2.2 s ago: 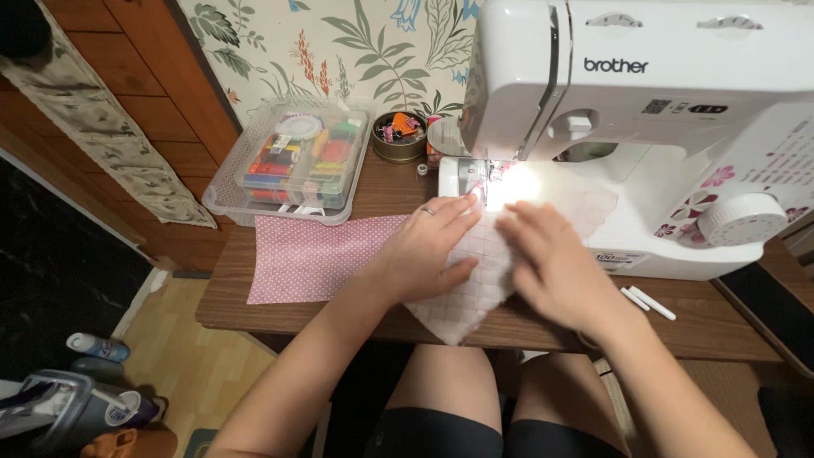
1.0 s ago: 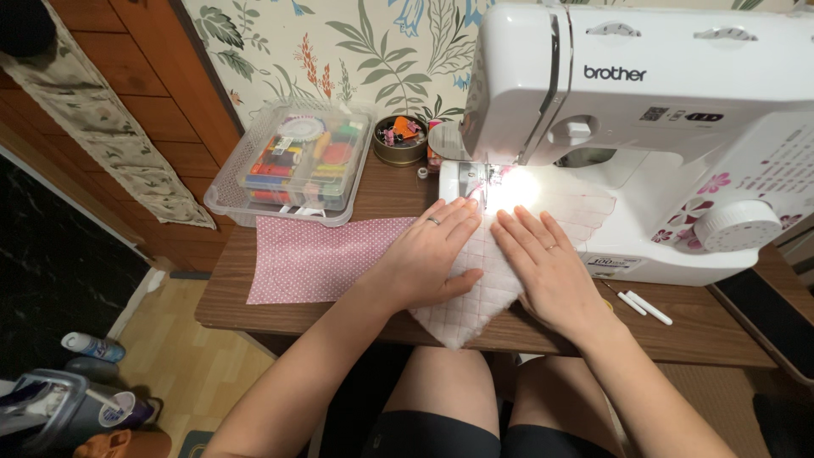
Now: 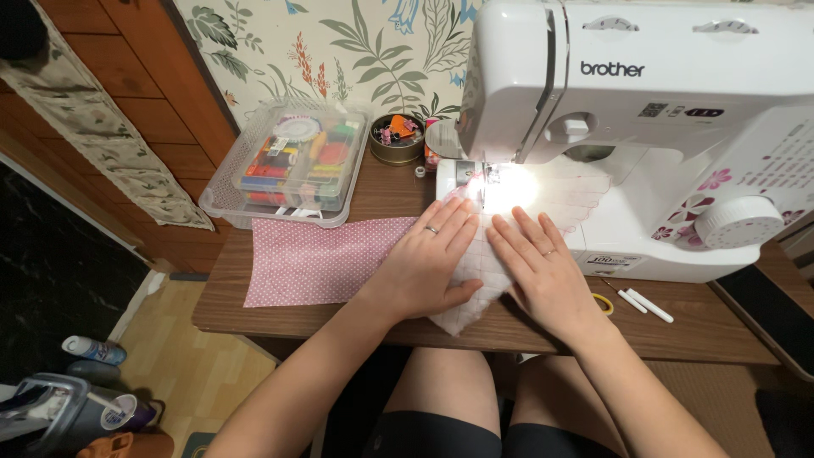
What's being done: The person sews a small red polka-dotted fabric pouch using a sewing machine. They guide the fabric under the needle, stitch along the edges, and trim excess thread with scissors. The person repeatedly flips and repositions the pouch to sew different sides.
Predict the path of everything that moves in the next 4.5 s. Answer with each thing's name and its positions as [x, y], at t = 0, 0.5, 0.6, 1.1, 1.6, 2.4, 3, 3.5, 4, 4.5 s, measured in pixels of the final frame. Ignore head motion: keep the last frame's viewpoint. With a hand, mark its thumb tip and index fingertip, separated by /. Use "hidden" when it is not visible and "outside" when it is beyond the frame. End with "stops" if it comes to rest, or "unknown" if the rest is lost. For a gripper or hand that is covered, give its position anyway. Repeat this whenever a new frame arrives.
red polka-dot quilted fabric with white batting: [493, 235] [493, 230] [494, 227] [494, 219] [495, 216] [488, 208] [481, 202] [478, 194] [472, 181] [466, 178]
left hand: [478, 285]/[473, 217] [487, 305]/[475, 216] [487, 312]/[479, 218] [450, 312]/[485, 223] [459, 297]/[483, 223] [468, 287]/[482, 223] [470, 274]/[474, 223] [462, 273]/[481, 218] [469, 276]/[478, 219] [474, 275]/[477, 214]
right hand: [512, 279]/[492, 229] [507, 280]/[493, 232] [505, 277]/[496, 237] [505, 272]/[498, 234] [505, 270]/[496, 231] [502, 264]/[494, 230] [498, 266]/[496, 230] stops

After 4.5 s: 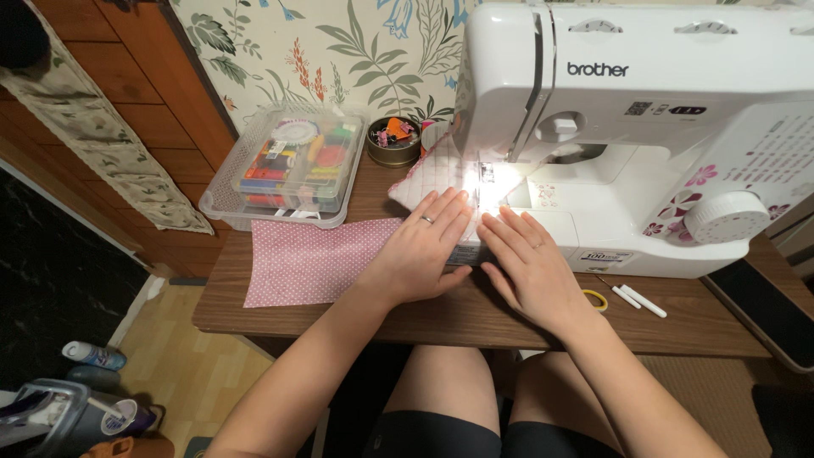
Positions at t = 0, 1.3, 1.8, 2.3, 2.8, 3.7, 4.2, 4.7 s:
red polka-dot quilted fabric with white batting: [458, 176] [441, 158] [438, 152] [442, 148] [440, 153] [435, 149] [436, 152] [416, 208]
left hand: [468, 271]/[469, 210] [473, 256]/[460, 188] [475, 245]/[461, 179] [463, 199]/[465, 168] [435, 147]/[420, 157] [430, 121]/[435, 110] [428, 127]/[432, 115] [440, 254]/[437, 223]
right hand: [486, 266]/[481, 226] [559, 159]/[549, 163] [571, 126]/[541, 161] [573, 129]/[565, 168] [549, 128]/[566, 145] [541, 149]/[545, 147] [557, 143]/[575, 133] [498, 261]/[504, 221]

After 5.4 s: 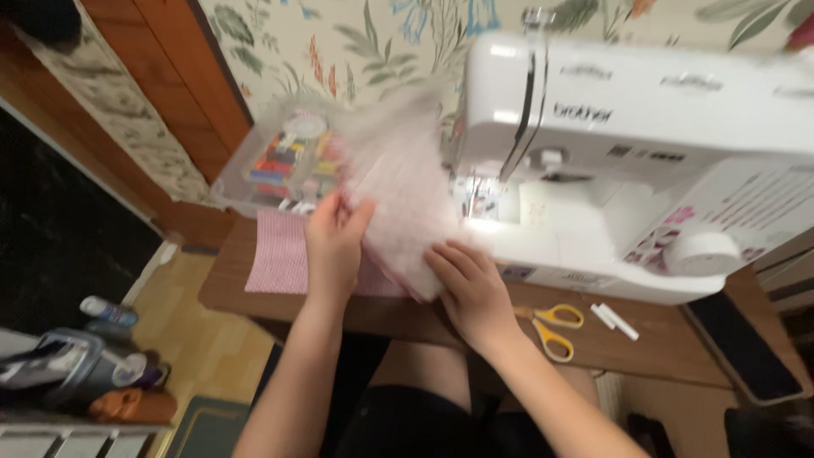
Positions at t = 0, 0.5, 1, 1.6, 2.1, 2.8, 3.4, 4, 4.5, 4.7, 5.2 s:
red polka-dot quilted fabric with white batting: [401, 191] [477, 176] [472, 248] [451, 262] [443, 274] [456, 268] [455, 270] [454, 265] [480, 262] [493, 265] [478, 261]
left hand: [368, 204]/[367, 184] [407, 219]/[417, 200] [433, 245]/[424, 202] [375, 209]/[400, 214] [484, 196]/[453, 195] [471, 209]/[482, 197] [469, 202]/[463, 199] [458, 198]/[480, 192] [465, 237]/[469, 213] [478, 249]/[477, 213] [472, 225]/[474, 191]
right hand: [449, 287]/[432, 253] [499, 228]/[491, 214] [527, 310]/[523, 289] [508, 342]/[498, 306] [516, 337]/[492, 316] [519, 321]/[507, 306] [519, 314]/[516, 300] [519, 313]/[506, 292] [566, 304]/[543, 271] [545, 334]/[541, 284] [502, 252]/[492, 226]

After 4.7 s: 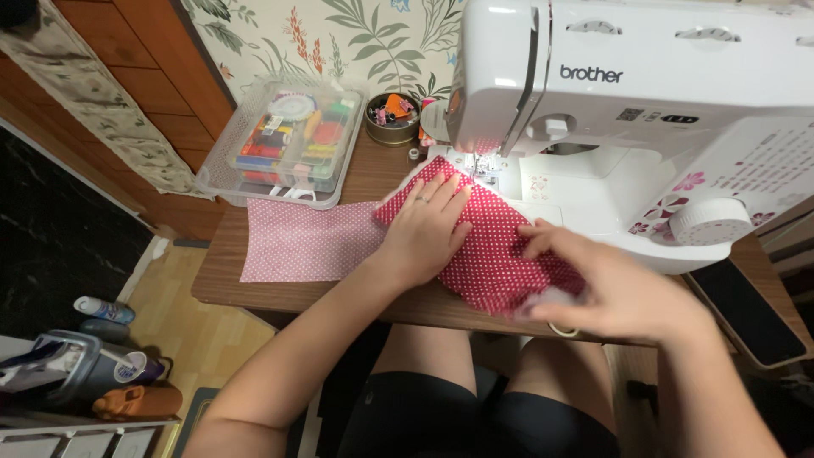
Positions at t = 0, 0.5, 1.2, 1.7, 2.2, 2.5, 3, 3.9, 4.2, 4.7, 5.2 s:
red polka-dot quilted fabric with white batting: [483, 242] [469, 238] [471, 235] [465, 234] [474, 230] [475, 231] [475, 220] [472, 221] [474, 220] [472, 222] [463, 216]
left hand: [468, 226]/[466, 188] [462, 201]/[462, 166] [456, 206]/[456, 173] [457, 206]/[456, 174] [458, 203]/[459, 177] [466, 207]/[454, 165] [469, 214]/[454, 160] [472, 219]/[456, 166] [473, 219]/[456, 169] [471, 218]/[456, 169] [464, 215]/[462, 185]
right hand: [538, 309]/[533, 259] [492, 228]/[482, 201] [513, 184]/[505, 177] [482, 201]/[474, 190] [560, 146]/[540, 152] [548, 128]/[540, 133] [553, 114]/[538, 128] [537, 132]/[531, 143] [535, 132]/[516, 144] [525, 147]/[515, 154] [484, 230]/[477, 206]

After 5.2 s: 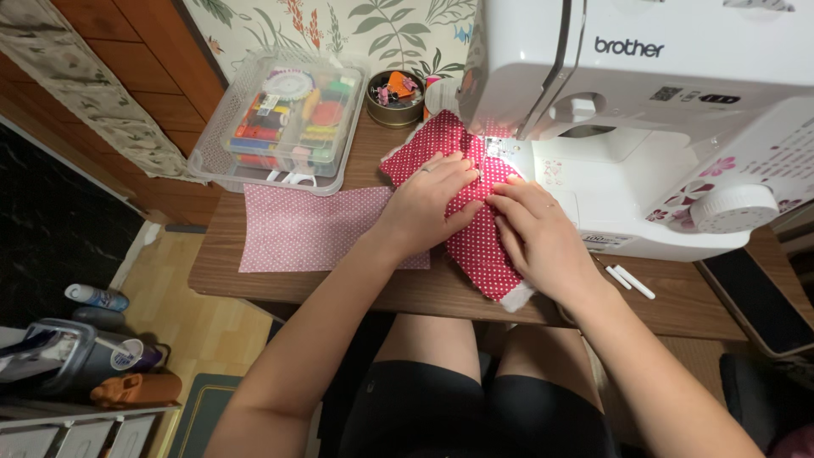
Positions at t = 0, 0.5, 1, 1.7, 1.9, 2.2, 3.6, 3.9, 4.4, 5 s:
red polka-dot quilted fabric with white batting: [477, 206] [477, 206] [477, 206] [477, 205] [476, 205] [476, 203] [481, 190] [483, 187] [483, 179] [485, 175]
left hand: [478, 205]/[476, 173] [477, 202]/[475, 172] [476, 205]/[474, 175] [476, 204]/[474, 176] [475, 203]/[470, 176] [476, 201]/[471, 176] [454, 204]/[469, 189] [449, 206]/[469, 188] [444, 212]/[463, 198] [447, 228]/[470, 197]
right hand: [499, 220]/[492, 196] [500, 221]/[492, 197] [501, 228]/[493, 202] [498, 223]/[495, 184] [497, 223]/[490, 187] [497, 221]/[491, 185] [501, 226]/[490, 190] [483, 254]/[489, 195] stops

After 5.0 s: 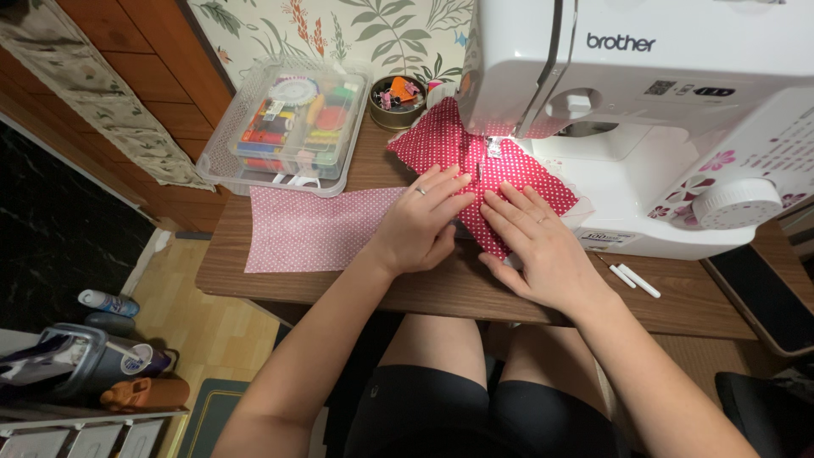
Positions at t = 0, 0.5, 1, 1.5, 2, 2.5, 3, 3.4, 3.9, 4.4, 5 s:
red polka-dot quilted fabric with white batting: [485, 174] [485, 169] [484, 161] [484, 158] [484, 156] [484, 153] [484, 150] [485, 146] [484, 142] stops
left hand: [447, 227]/[470, 195] [446, 235]/[470, 195] [449, 239]/[468, 193] [449, 231]/[468, 192] [451, 232]/[470, 192] [452, 231]/[469, 189] [454, 227]/[470, 186] [456, 220]/[469, 177] [465, 220]/[472, 171] [468, 215]/[471, 166] [472, 207]/[470, 163]
right hand: [484, 256]/[483, 204] [484, 255]/[483, 205] [487, 249]/[485, 207] [491, 239]/[485, 211] [492, 237]/[488, 206] [494, 235]/[487, 212] [492, 229]/[484, 199] [491, 231]/[486, 204] [493, 232]/[487, 205] [492, 229]/[494, 193] [492, 225]/[495, 193]

